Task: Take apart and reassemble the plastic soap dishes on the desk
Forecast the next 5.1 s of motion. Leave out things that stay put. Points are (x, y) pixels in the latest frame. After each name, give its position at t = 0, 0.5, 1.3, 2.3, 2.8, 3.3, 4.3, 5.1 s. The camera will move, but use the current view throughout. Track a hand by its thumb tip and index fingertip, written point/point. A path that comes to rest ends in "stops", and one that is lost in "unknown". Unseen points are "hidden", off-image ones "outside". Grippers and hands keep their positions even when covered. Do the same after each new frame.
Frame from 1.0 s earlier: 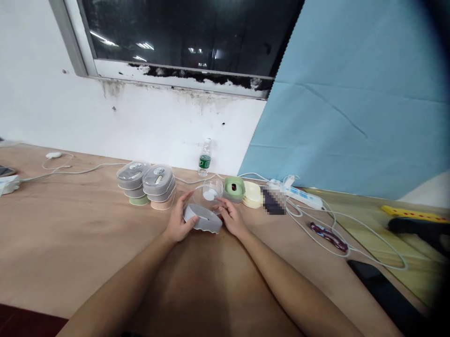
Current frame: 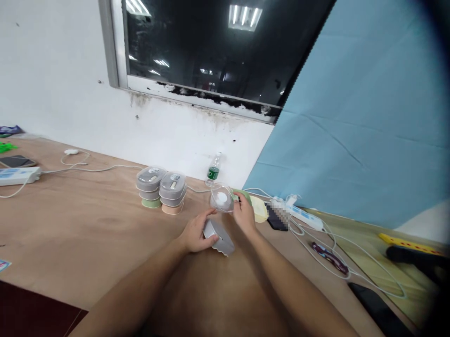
gray soap dish tray: (219, 237) (219, 235) (217, 230) (217, 225) (217, 222) (217, 220) (252, 193) (242, 197)
left hand: (217, 239)/(215, 210) (218, 238)/(217, 211) (218, 236)/(213, 208) (217, 234)/(211, 209) (217, 234)/(209, 207) (213, 225)/(202, 200) (210, 223)/(212, 213) (210, 222)/(211, 218)
right hand: (237, 200)/(234, 194) (224, 193)/(226, 198) (230, 218)/(227, 212) (228, 229)/(227, 223) (231, 224)/(232, 218) (233, 225)/(232, 214) (261, 197)/(263, 189) (253, 203)/(250, 196)

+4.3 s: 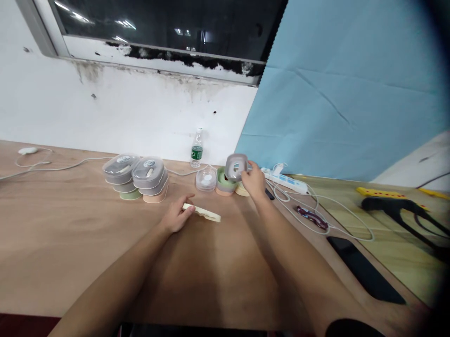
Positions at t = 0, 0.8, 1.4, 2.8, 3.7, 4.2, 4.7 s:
gray soap dish tray: (236, 168) (227, 173) stops
cream soap dish base: (202, 213) (203, 212) (204, 207) (258, 174) (247, 178) stops
left hand: (193, 206)/(195, 195) (193, 206)/(196, 200) (188, 198)/(196, 200) (178, 190)/(192, 195) (198, 208)/(197, 200) (161, 184)/(143, 167) (164, 187)/(153, 174)
right hand: (246, 171)/(248, 162) (239, 178)/(236, 171) (235, 187)/(233, 184) (263, 187)/(263, 183) (248, 191)/(247, 186) (249, 188)/(251, 181) (257, 186)/(256, 180)

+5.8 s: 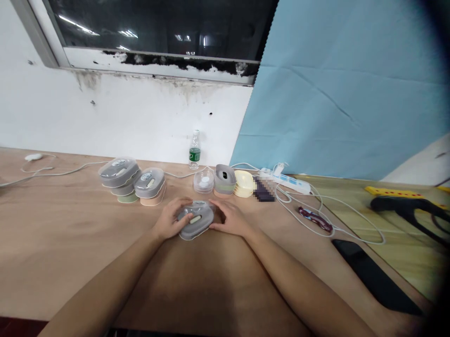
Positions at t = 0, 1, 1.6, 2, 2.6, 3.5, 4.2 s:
clear soap dish lid: (195, 215) (201, 181) (202, 178) stops
gray soap dish tray: (195, 221) (191, 223) (192, 223) (195, 214) (198, 209) (231, 163) (226, 172)
left hand: (192, 216)/(194, 204) (194, 176)/(188, 174) (199, 177)/(193, 175) (189, 221)/(185, 204) (189, 219)/(188, 202) (189, 216)/(188, 202) (197, 240)/(196, 210)
right hand: (210, 227)/(208, 199) (209, 229)/(203, 210) (208, 231)/(202, 212) (208, 222)/(206, 208) (216, 208)/(213, 199) (233, 182)/(231, 178) (228, 183)/(227, 175)

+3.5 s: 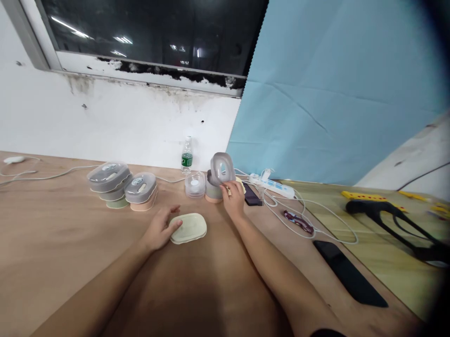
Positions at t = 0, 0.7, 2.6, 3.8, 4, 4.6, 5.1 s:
gray soap dish tray: (222, 169) (217, 178) stops
cream soap dish base: (188, 228) (190, 227) (254, 181) (236, 182) stops
left hand: (180, 221)/(180, 207) (188, 246)/(188, 215) (176, 220)/(177, 208) (172, 219)/(175, 211) (171, 217)/(174, 211) (157, 201)/(155, 193) (148, 199)/(141, 184)
right hand: (224, 187)/(222, 184) (219, 189)/(218, 180) (248, 193)/(245, 195) (238, 191)/(235, 196) (251, 192)/(255, 186) (250, 197)/(262, 186) (234, 199)/(239, 188)

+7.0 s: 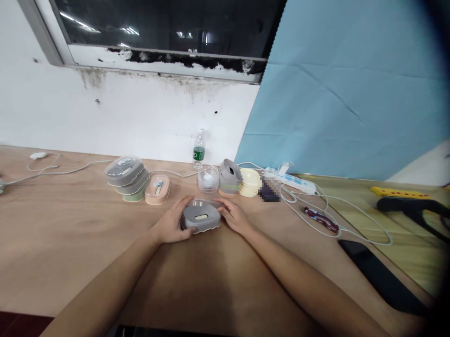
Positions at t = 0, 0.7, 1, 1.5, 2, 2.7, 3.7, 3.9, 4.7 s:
clear soap dish lid: (201, 210) (207, 204) (217, 193) (205, 177) stops
gray soap dish tray: (201, 217) (190, 214) (188, 215) (191, 216) (193, 217) (197, 205) (190, 212) stops
cream soap dish base: (202, 224) hidden hidden hidden hidden (199, 214) (224, 196) (264, 170) (252, 176)
left hand: (193, 229)/(194, 196) (181, 214)/(186, 204) (182, 215)/(186, 211) (187, 222)/(189, 214) (189, 224)/(190, 215) (186, 205)/(186, 217) (183, 204)/(178, 217) stops
right hand: (218, 208)/(214, 200) (226, 209)/(220, 207) (233, 210)/(232, 204) (208, 180)/(209, 179) (208, 178)/(211, 175) (218, 213)/(219, 204) (242, 200)/(247, 197) (267, 185)/(277, 178) (257, 183)/(264, 179)

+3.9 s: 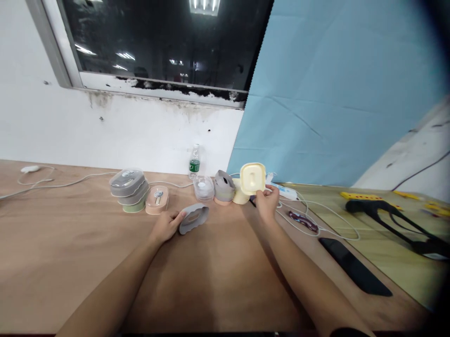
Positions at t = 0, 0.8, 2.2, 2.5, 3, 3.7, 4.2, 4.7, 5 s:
gray soap dish tray: (193, 218) (192, 216) (236, 166) (229, 177) stops
cream soap dish base: (252, 179) (243, 185) stops
clear soap dish lid: (157, 197) (157, 197) (160, 194) (176, 201) (181, 204) (188, 206) (188, 195) (202, 185) (201, 187)
peach soap dish: (157, 200) (157, 200) (160, 198) (176, 204) (181, 208) (193, 220) (192, 226) (193, 219) (194, 220)
left hand: (185, 212)/(178, 225) (184, 213)/(177, 224) (177, 210)/(172, 199) (186, 215)/(185, 207) (185, 215)/(182, 203) (186, 214)/(184, 205) (179, 208)/(184, 198) (199, 227)/(195, 212) (199, 229)/(193, 212)
right hand: (256, 191)/(264, 186) (248, 191)/(254, 187) (240, 183)/(236, 179) (236, 186)/(231, 182) (237, 185)/(234, 181) (206, 216)/(203, 206) (186, 223)/(180, 212) (207, 184)/(200, 182) (204, 187)/(200, 182)

